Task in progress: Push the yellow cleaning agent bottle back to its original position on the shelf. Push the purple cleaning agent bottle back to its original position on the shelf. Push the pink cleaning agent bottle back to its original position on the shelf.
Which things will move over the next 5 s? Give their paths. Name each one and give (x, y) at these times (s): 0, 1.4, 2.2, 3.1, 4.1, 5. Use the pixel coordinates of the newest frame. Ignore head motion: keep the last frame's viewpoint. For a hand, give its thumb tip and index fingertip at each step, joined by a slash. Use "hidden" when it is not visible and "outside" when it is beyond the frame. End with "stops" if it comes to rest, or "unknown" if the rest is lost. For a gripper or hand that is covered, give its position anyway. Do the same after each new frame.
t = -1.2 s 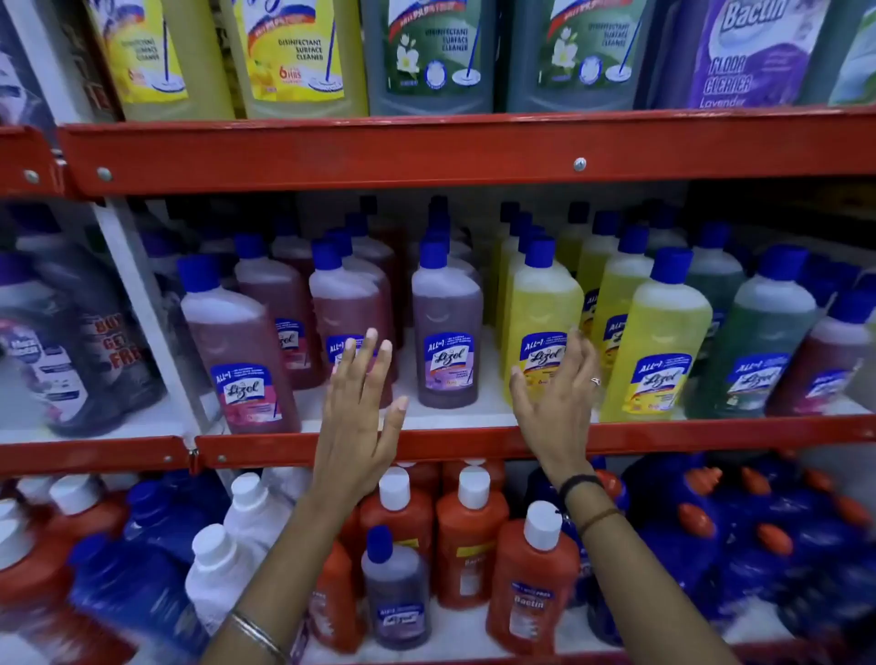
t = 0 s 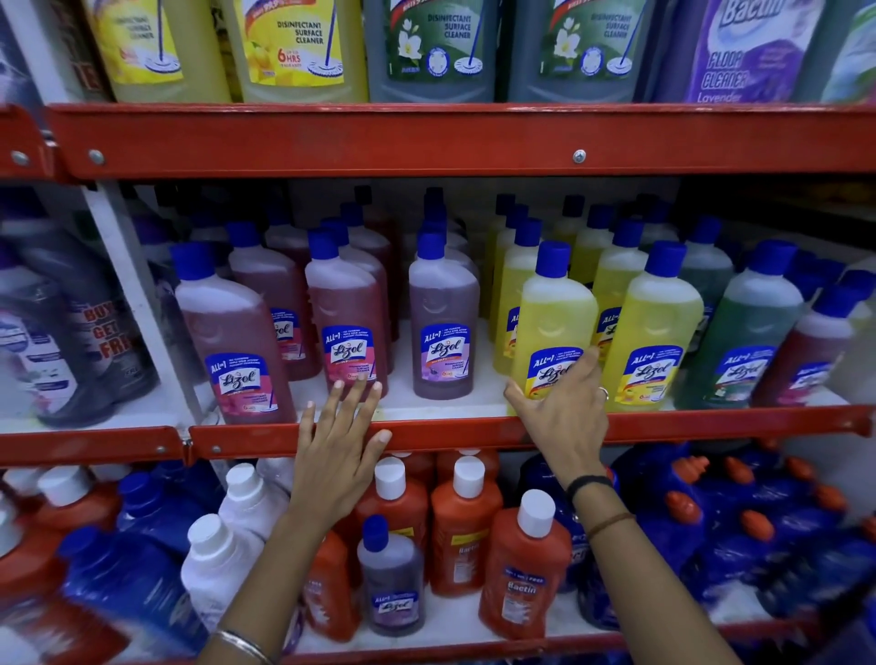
pink Lizol bottle: (346, 319) (346, 319) (345, 318) (353, 336) (335, 340) (337, 340)
left hand: (385, 424)/(374, 389) (352, 445)/(341, 395) (296, 472)/(286, 420) (296, 471)/(288, 422) (267, 385)/(301, 347) (392, 378)/(412, 343)
right hand: (510, 381)/(593, 346) (410, 375)/(487, 350) (321, 376)/(388, 336) (313, 395)/(396, 344) (355, 390)/(368, 370) (492, 377)/(482, 353)

